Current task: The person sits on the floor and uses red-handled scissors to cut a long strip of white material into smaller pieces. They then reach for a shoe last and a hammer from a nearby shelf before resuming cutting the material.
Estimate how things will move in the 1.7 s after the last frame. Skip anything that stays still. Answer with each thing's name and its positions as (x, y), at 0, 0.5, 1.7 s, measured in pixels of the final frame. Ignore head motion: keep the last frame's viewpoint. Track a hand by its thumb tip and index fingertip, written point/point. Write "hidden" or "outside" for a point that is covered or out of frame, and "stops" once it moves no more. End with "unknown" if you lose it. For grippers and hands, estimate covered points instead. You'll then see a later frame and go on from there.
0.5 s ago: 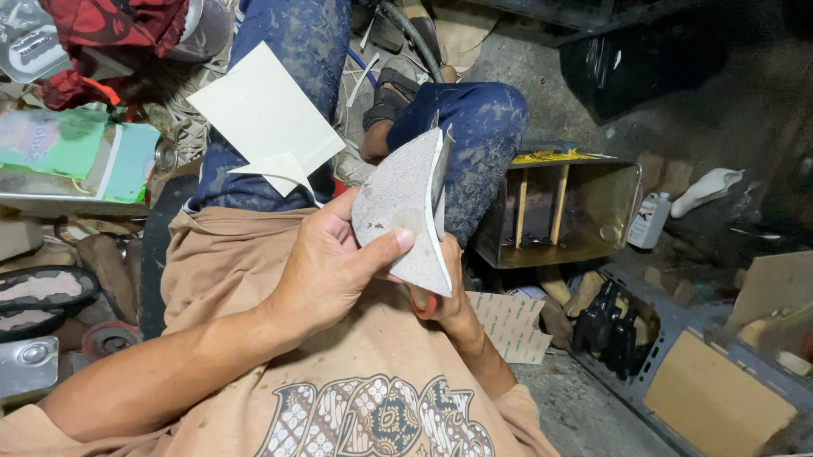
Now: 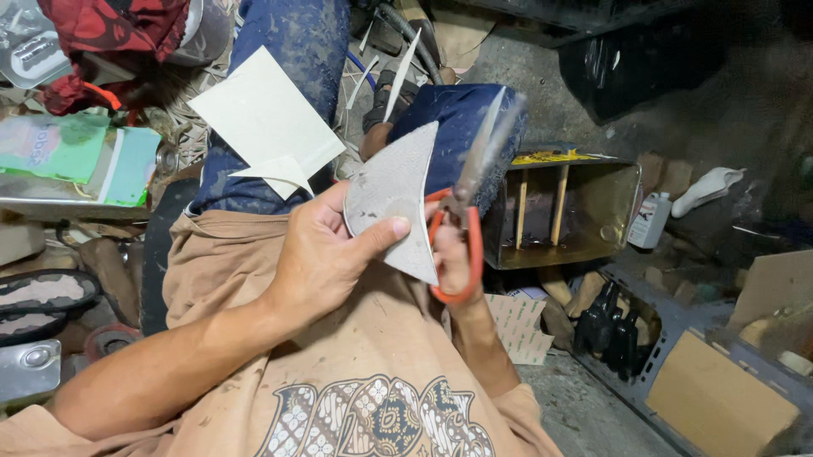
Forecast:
red-handled scissors: (462, 203) (519, 206) (438, 249)
grey curved pattern template: (393, 203) (444, 194) (425, 214)
white curved piece of material: hidden (343, 168) (390, 257)
left hand: (405, 229)/(393, 212) (286, 131)/(334, 196) (374, 262)/(370, 253)
right hand: (431, 237)/(416, 216) (461, 238)/(475, 224) (429, 262)/(445, 226)

